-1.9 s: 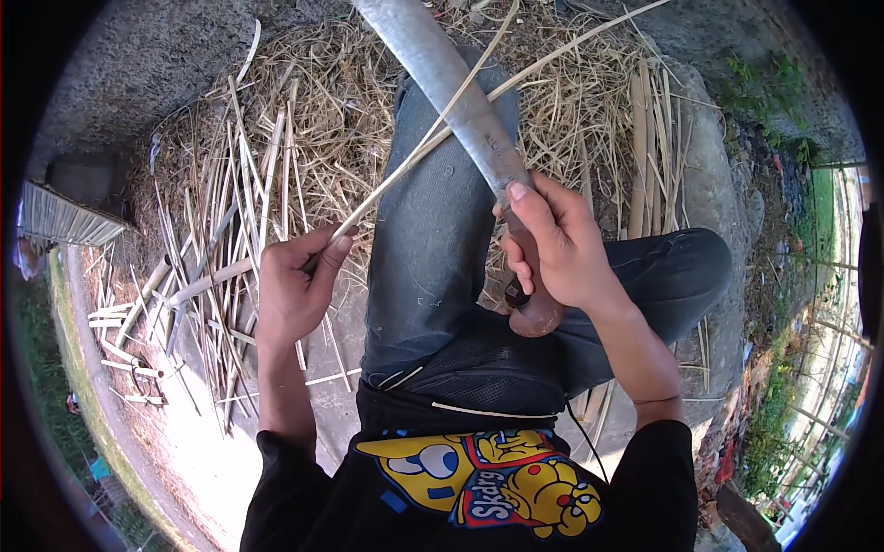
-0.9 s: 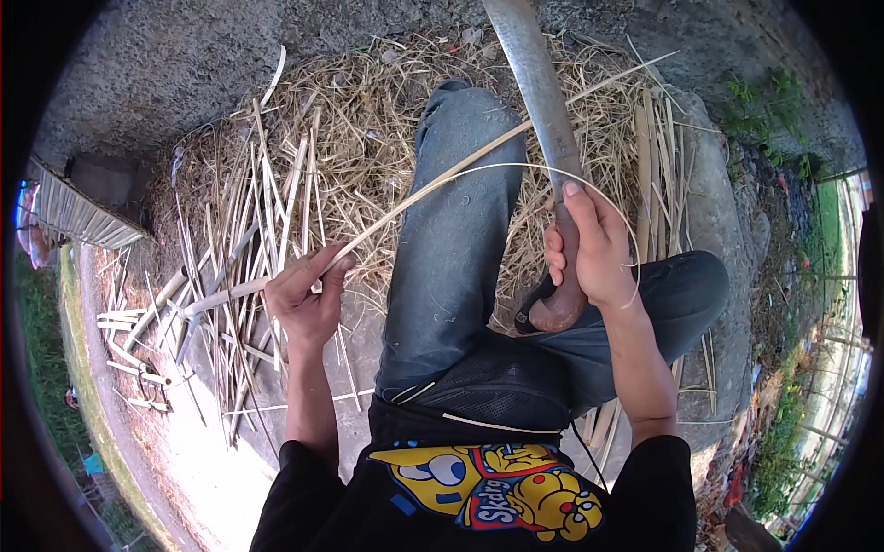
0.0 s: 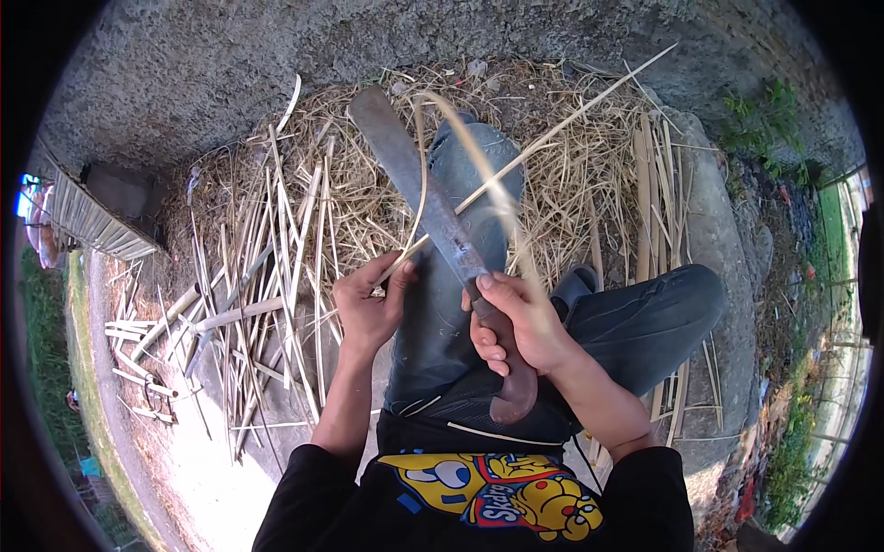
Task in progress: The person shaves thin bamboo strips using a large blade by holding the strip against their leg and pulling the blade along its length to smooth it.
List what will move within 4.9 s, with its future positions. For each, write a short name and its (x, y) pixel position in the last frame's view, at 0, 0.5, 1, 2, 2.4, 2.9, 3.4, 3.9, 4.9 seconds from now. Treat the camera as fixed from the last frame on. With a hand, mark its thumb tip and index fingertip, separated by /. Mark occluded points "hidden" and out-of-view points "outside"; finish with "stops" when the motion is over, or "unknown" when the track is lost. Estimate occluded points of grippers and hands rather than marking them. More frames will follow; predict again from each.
large machete with wooden handle: (449, 237) (488, 152) (502, 155) (558, 161) (520, 141) (610, 169) (569, 166) (554, 151) (435, 235)
long bamboo strip: (514, 163) (542, 164) (524, 181) (543, 188) (511, 185) (247, 164) (367, 244) (422, 248) (431, 253)
thin curled bamboo shaving: (439, 102) (492, 82) (153, 232) hidden hidden hidden hidden hidden hidden
left hand: (407, 262)/(402, 253) (415, 229)/(411, 218) (333, 241)/(340, 238) (177, 319)/(183, 310) (340, 262)/(341, 249) (323, 174)/(333, 171) (427, 238)/(440, 249) (387, 263)/(389, 262) (413, 265)/(413, 276)
right hand: (485, 271)/(467, 301) (460, 210)/(491, 220) (473, 205)/(503, 214) (496, 195)/(544, 205) (463, 205)/(523, 202) (503, 240)/(543, 209) (506, 225)/(529, 216) (533, 201)/(552, 198) (484, 266)/(531, 262)

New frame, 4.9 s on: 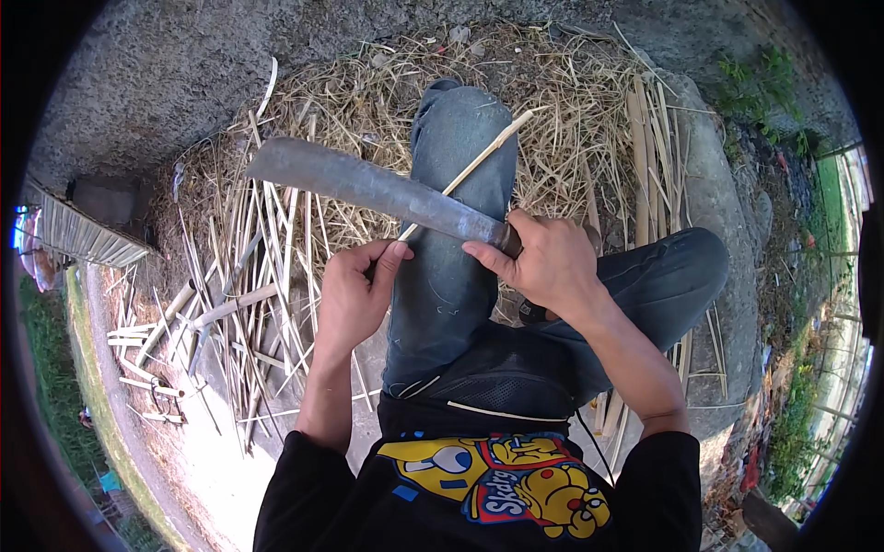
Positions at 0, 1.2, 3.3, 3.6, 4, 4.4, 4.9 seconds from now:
large machete with wooden handle: (421, 206) (413, 159) (419, 171) (535, 69) (434, 133) (443, 107) (553, 53)
long bamboo strip: (418, 225) (422, 219) (417, 222) (413, 215) (416, 208) (421, 206) (410, 229)
left hand: (399, 239)/(402, 250) (402, 249)/(396, 245) (395, 254)/(397, 262) (386, 261)/(389, 269) (389, 255)/(378, 246) (392, 253)/(381, 244) (380, 272)/(372, 263)
right hand: (476, 236)/(526, 230) (469, 193)/(521, 194) (473, 182)/(523, 185) (550, 119)/(574, 159) (467, 186)/(519, 188) (473, 162)/(523, 171) (553, 95)/(575, 136)

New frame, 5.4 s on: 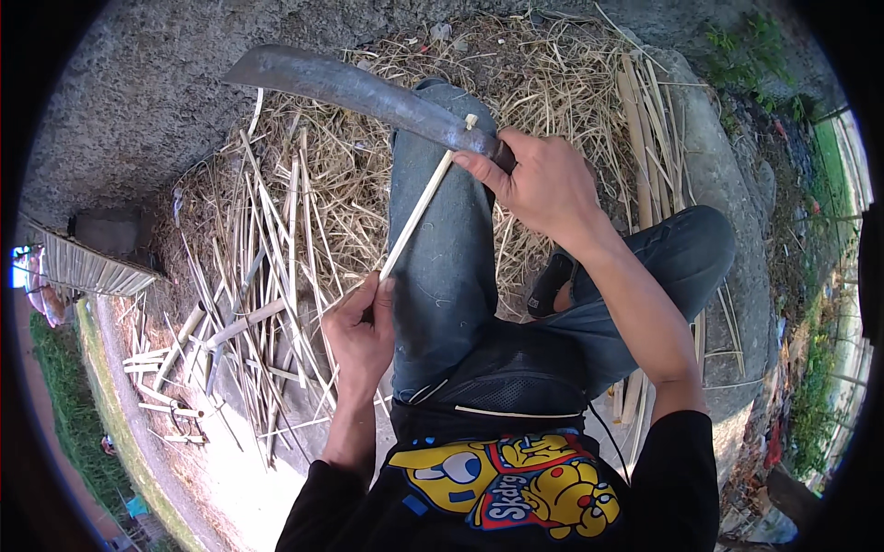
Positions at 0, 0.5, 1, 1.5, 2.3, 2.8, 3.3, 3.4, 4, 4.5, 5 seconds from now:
large machete with wooden handle: (412, 113) (472, 63) (440, 81) (405, 205) (416, 156) (623, 32) (430, 151) (417, 180) (691, 48) (472, 77) (429, 217)
long bamboo strip: (406, 233) (399, 246) (402, 241) (404, 241) (412, 230) (397, 261) (396, 241) (398, 239) (346, 279) (381, 215) (383, 201)
left hand: (385, 278)/(374, 271) (375, 293)/(366, 285) (374, 294)/(366, 284) (378, 285)/(369, 275) (377, 275)/(372, 261) (361, 303)/(358, 288) (363, 285)/(357, 269) (364, 283)/(359, 268) (327, 322)/(319, 314) (365, 265)/(367, 262) (365, 275)/(371, 285)
right hand: (457, 163)/(512, 166) (522, 130)/(558, 161) (498, 137)/(543, 149) (451, 239)/(505, 219) (469, 221)/(522, 205) (630, 90)/(631, 140) (490, 216)/(529, 225) (474, 234)/(519, 230) (687, 85)/(667, 126) (534, 178)/(536, 191) (466, 225)/(507, 207)

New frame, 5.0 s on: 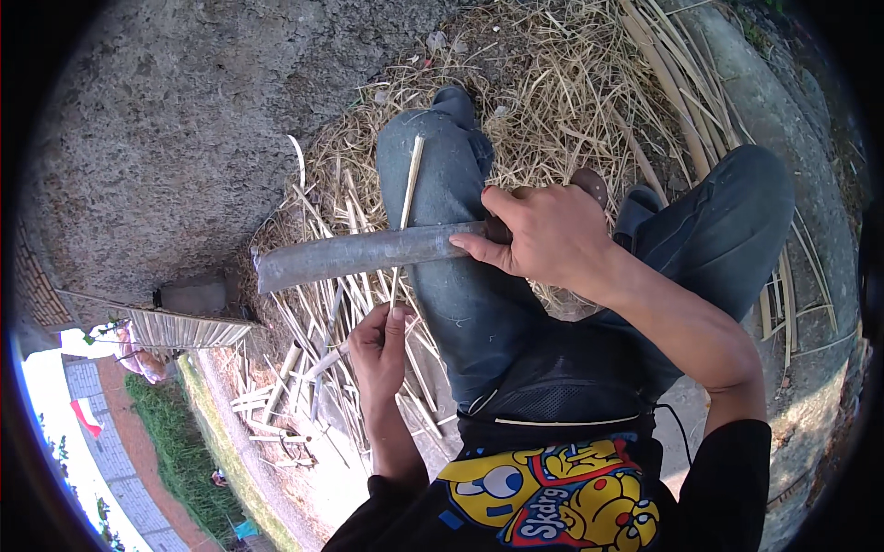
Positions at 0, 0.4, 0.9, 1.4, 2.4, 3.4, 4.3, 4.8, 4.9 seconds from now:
large machete with wooden handle: (428, 243) (428, 255) (419, 237) (579, 33) (522, 61) (410, 231) (421, 231) (473, 127) (407, 201)
long bamboo strip: (402, 232) (407, 240) (411, 263) (423, 321) (426, 298) (426, 274) (423, 277) (420, 294) (423, 283)
left hand: (399, 303)/(410, 310) (409, 298)/(417, 304) (412, 313)/(420, 318) (420, 358)/(423, 362) (416, 339)/(412, 336) (419, 318)/(432, 323) (414, 320)/(422, 321) (407, 337)/(422, 341) (412, 325)/(428, 333)
right hand: (465, 242)/(510, 210) (466, 276)/(499, 224) (468, 263)/(499, 211) (578, 72)/(612, 101) (526, 109)/(567, 112) (469, 251)/(500, 204) (477, 250)/(506, 201) (509, 178)/(550, 177) (480, 241)/(518, 211)

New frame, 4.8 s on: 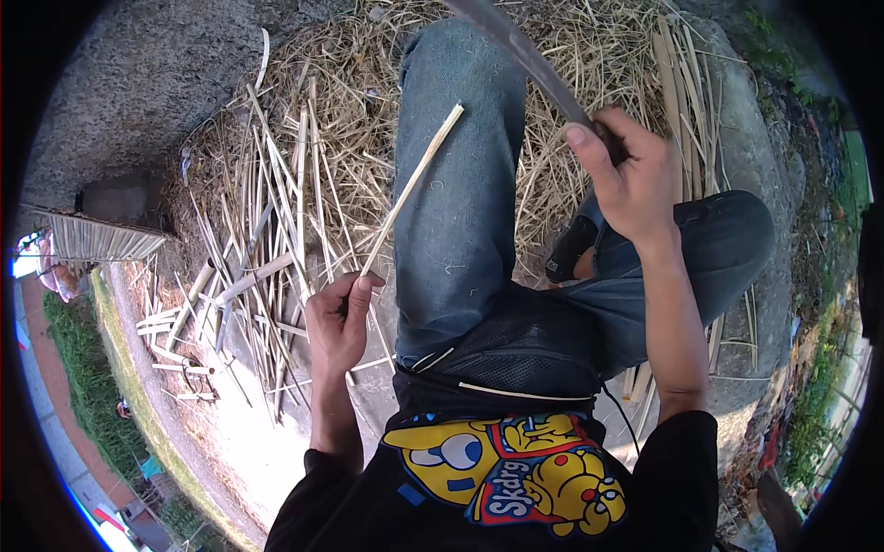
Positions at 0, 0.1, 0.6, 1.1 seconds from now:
large machete with wooden handle: (536, 63) (428, 112) (534, 49) (429, 112)
long bamboo strip: (388, 225) (397, 213) (386, 225) (393, 206)
left hand: (365, 273)/(377, 281) (376, 260)/(388, 272) (369, 269)/(375, 281) (370, 249)/(381, 275)
right hand: (565, 129)/(586, 144) (508, 181)/(545, 165) (562, 118)/(596, 116) (510, 177)/(546, 168)

